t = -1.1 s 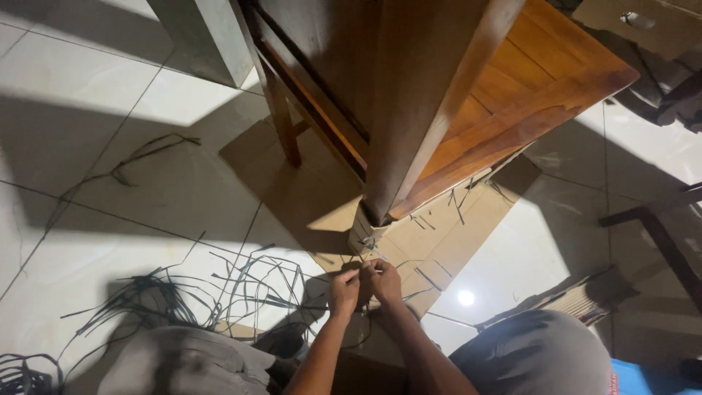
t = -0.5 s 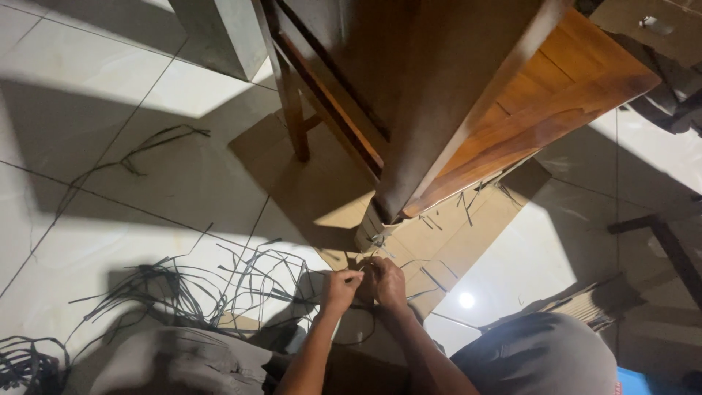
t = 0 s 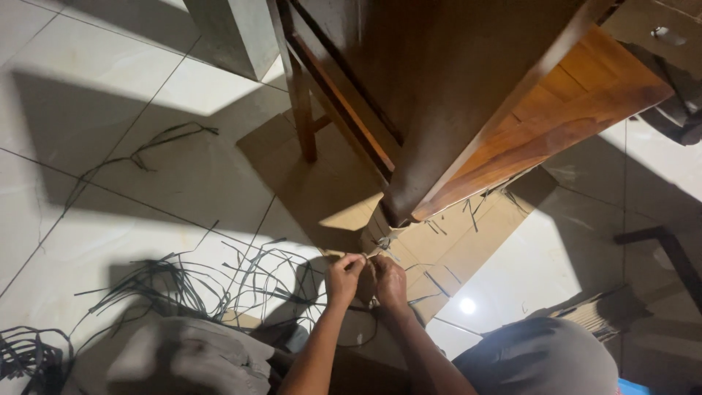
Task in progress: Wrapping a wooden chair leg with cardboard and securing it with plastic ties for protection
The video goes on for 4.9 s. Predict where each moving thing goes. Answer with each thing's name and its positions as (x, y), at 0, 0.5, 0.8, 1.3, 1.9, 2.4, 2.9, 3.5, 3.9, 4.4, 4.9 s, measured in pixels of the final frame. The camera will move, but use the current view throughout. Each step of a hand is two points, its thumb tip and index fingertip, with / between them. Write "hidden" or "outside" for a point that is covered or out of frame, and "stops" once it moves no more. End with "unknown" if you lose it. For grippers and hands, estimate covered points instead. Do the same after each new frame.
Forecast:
left hand: (364, 262)/(365, 259) (367, 258)/(366, 259) (365, 258)/(366, 260) (368, 259)/(367, 262) (367, 256)/(366, 261) (370, 263)/(365, 262) (354, 265)/(357, 264) (346, 258)/(348, 262) (361, 260)/(365, 265) (354, 264)/(360, 263) (354, 266)/(356, 261)
right hand: (370, 266)/(370, 263) (371, 264)/(369, 267) (370, 264)/(367, 270) (370, 263)/(368, 267) (368, 265)/(369, 269) (373, 266)/(373, 268) (372, 273)/(373, 272) (381, 281)/(374, 262) (370, 277)/(373, 267) (382, 273)/(379, 264) (381, 274)/(380, 267)

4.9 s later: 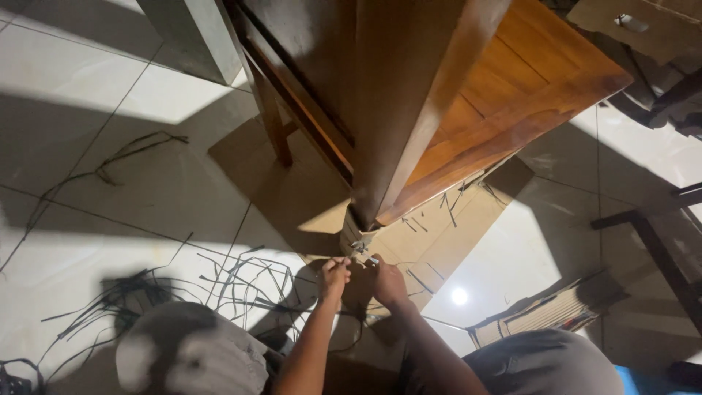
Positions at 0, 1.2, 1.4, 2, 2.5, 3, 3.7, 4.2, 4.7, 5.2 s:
right hand: (370, 273)/(369, 266) (357, 262)/(359, 265) (361, 263)/(361, 262) (359, 272)/(355, 264) (354, 269)/(356, 268) (355, 264)/(357, 263) (353, 270)/(355, 267) (354, 267)/(353, 267) (363, 271)/(363, 268) (362, 282)/(363, 274)

